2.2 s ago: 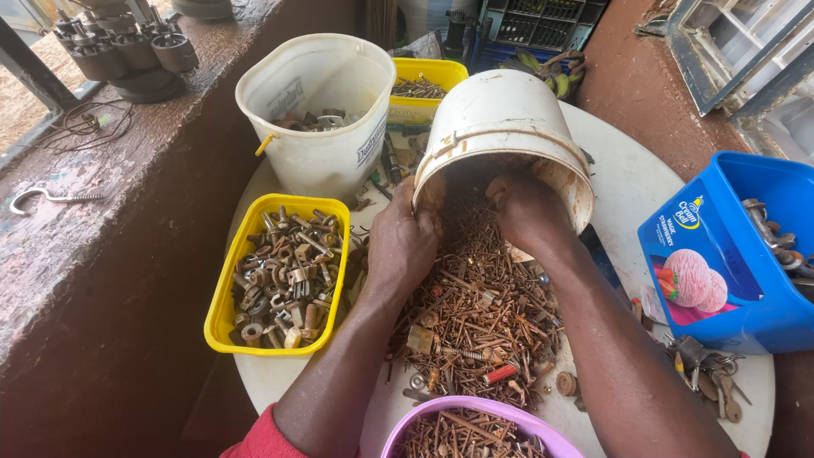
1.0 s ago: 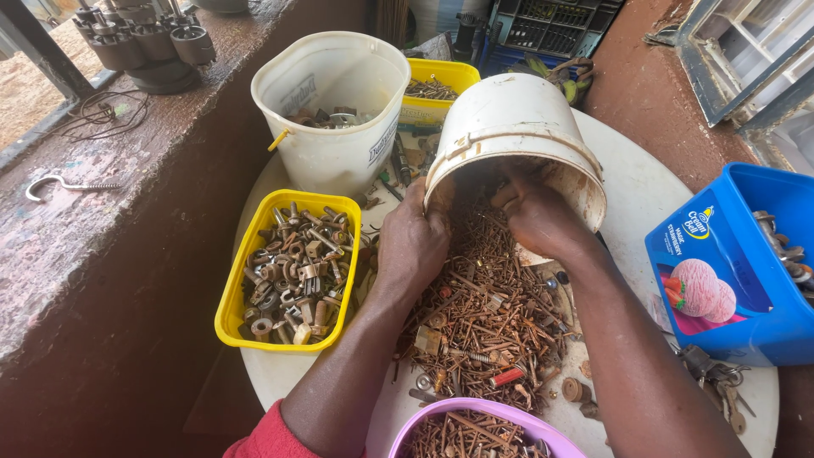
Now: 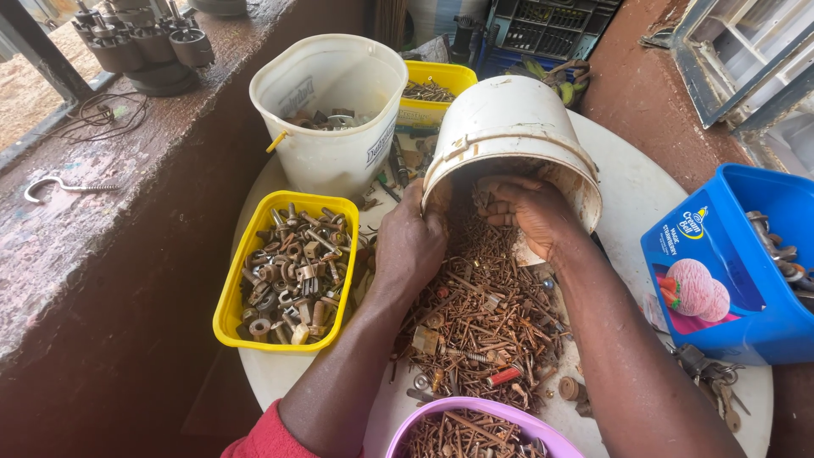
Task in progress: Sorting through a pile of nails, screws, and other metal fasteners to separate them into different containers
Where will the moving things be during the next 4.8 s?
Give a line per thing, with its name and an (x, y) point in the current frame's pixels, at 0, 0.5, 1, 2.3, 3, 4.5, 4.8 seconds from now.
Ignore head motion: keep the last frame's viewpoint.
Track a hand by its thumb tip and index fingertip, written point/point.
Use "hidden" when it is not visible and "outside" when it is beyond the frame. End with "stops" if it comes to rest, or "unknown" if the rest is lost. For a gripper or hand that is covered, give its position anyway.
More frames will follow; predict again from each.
left hand: (437, 194)/(431, 175) (438, 197)/(430, 176) (439, 191)/(433, 177) (434, 198)/(429, 180) (429, 212)/(430, 184) (444, 210)/(440, 186) (439, 206)/(433, 177)
right hand: (489, 186)/(483, 179) (500, 181)/(500, 168) (513, 197)/(488, 177) (515, 202)/(489, 186) (560, 212)/(528, 199) (523, 182)/(522, 168) (534, 202)/(499, 180)

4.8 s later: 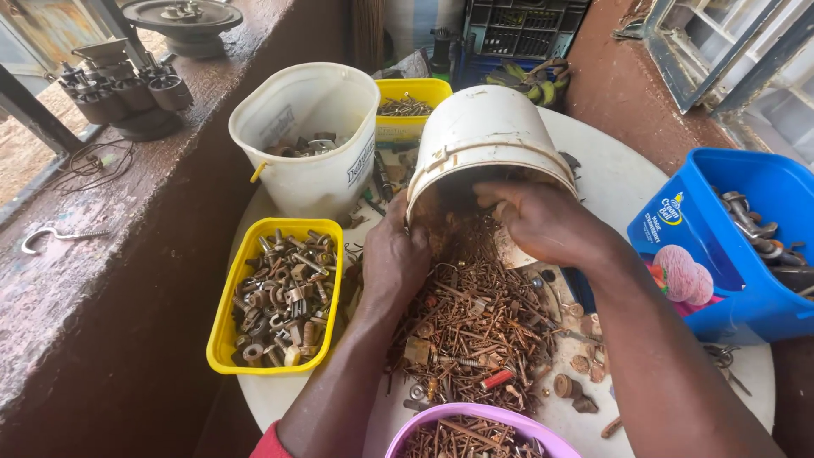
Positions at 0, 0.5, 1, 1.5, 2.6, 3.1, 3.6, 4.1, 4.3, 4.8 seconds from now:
round white bucket with rusty interior: (490, 165) (493, 165) (487, 170) (494, 174) (495, 172) (487, 178) (501, 173) (505, 161) (512, 161) (518, 147)
left hand: (417, 219)/(411, 191) (417, 216)/(410, 188) (419, 221)/(408, 195) (416, 221)/(416, 187) (398, 243)/(383, 197) (419, 248)/(380, 191) (405, 261)/(390, 201) (412, 261)/(397, 202) (415, 255)/(399, 206) (427, 218)/(404, 173)
right hand: (508, 207)/(474, 188) (504, 223)/(473, 186) (526, 245)/(517, 252) (541, 244)/(543, 246) (534, 254)/(559, 211) (531, 245)/(545, 218) (535, 245)/(540, 228) (546, 240)/(550, 225) (552, 229)/(540, 244) (556, 217)/(572, 202)

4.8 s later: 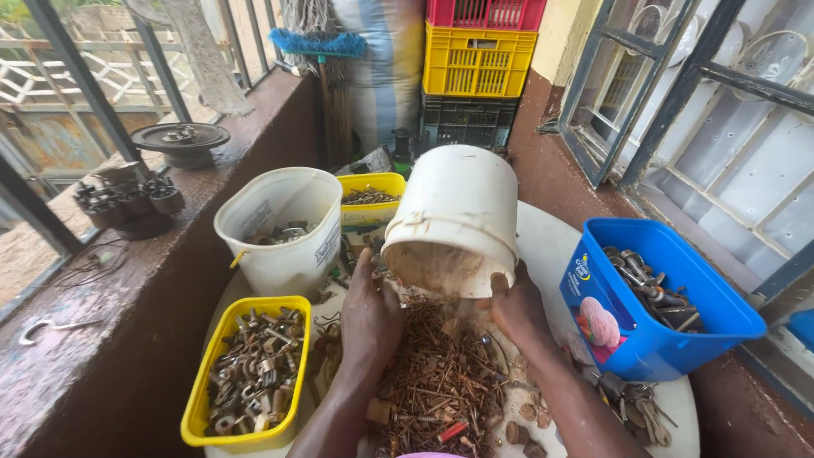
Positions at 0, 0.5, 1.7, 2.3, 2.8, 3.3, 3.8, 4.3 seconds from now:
round white bucket with rusty interior: (454, 223) (456, 200) (447, 240) (438, 238) stops
left hand: (385, 284)/(364, 249) (381, 292)/(352, 250) (383, 273)/(375, 246) (387, 269)/(371, 253) (385, 267)/(376, 257) stops
right hand: (489, 276)/(504, 264) (503, 264)/(518, 233) (498, 267)/(501, 261) (487, 268)/(491, 268) (432, 374)/(437, 339) (439, 343)/(425, 336) (435, 347)/(420, 336) (443, 339)/(434, 331)

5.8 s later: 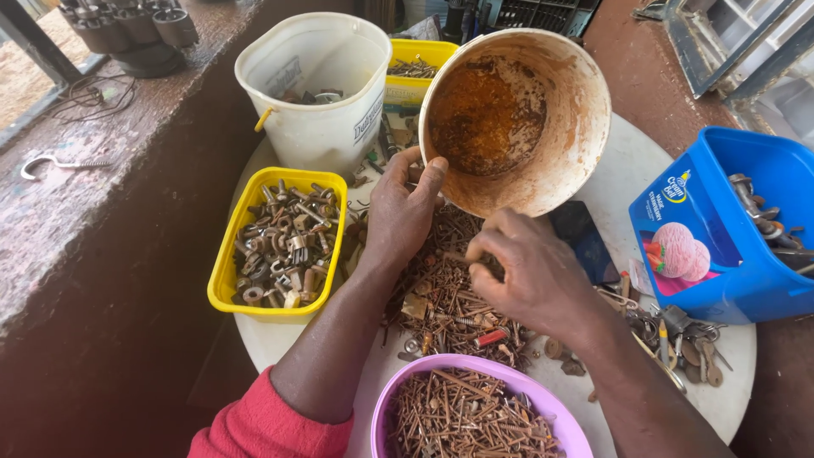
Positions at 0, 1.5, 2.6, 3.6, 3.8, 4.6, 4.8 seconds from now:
round white bucket with rusty interior: (515, 125) (515, 118) (503, 111) (496, 106) stops
left hand: (439, 155)/(427, 148) (439, 158)/(435, 152) (434, 153)/(423, 153) (426, 150)/(420, 151) stops
right hand: (474, 265)/(472, 263) (518, 271)/(509, 262) (482, 246)/(478, 241) (539, 220)/(521, 220) (540, 242)/(532, 237) (485, 245)/(470, 241) (490, 256)/(474, 254)

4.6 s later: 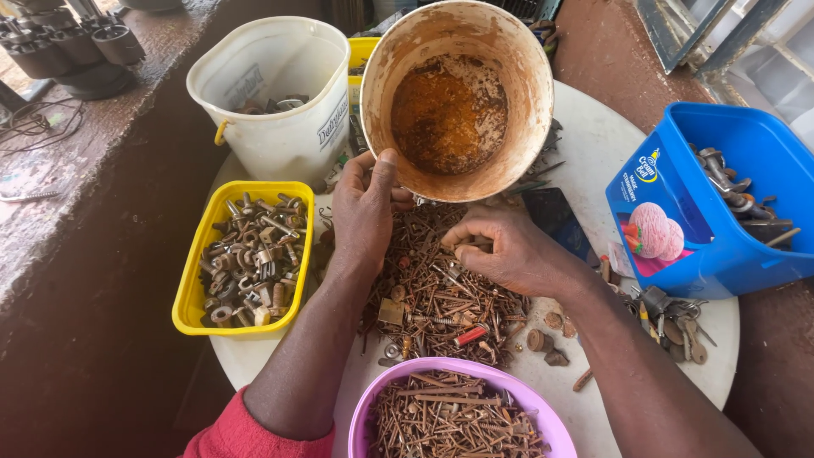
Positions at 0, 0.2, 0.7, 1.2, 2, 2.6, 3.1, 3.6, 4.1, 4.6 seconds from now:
round white bucket with rusty interior: (457, 102) (456, 102) (458, 104) (456, 103) (460, 108) (461, 112) (464, 117) stops
right hand: (458, 244)/(443, 241) (465, 254)/(450, 253) (478, 235)/(461, 226) (448, 246)/(438, 242) (485, 275)/(457, 268) (460, 259)/(459, 244) (470, 318)/(470, 321) (478, 317)/(482, 321) (491, 297)/(477, 304) (482, 284)/(487, 296)

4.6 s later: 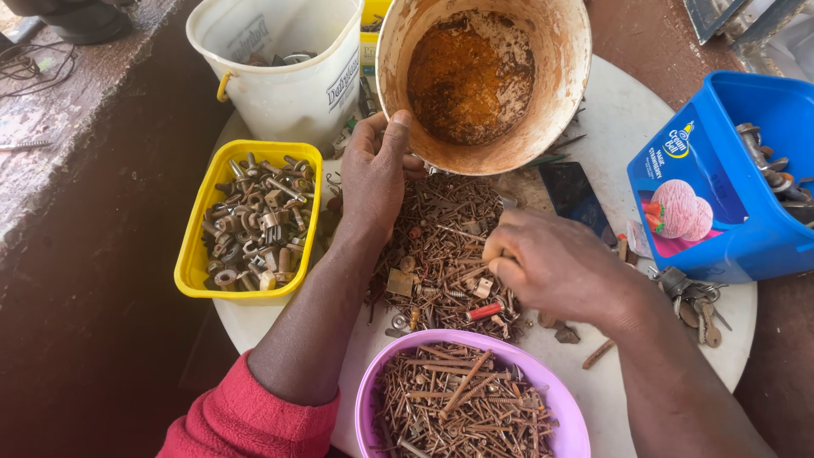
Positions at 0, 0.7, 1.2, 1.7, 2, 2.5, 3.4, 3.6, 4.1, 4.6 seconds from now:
silver threaded screw: (443, 291) (443, 291) (443, 291) (443, 291) hidden hidden (501, 199) hidden hidden hidden
right hand: (495, 259)/(499, 272) (497, 217)/(484, 203) (482, 287)/(473, 287) (501, 250)/(490, 247) (468, 296)/(448, 299) (456, 287)/(470, 307) (511, 235)/(513, 214) (634, 147)/(643, 134) (722, 146)/(736, 134) (463, 295)/(454, 302)

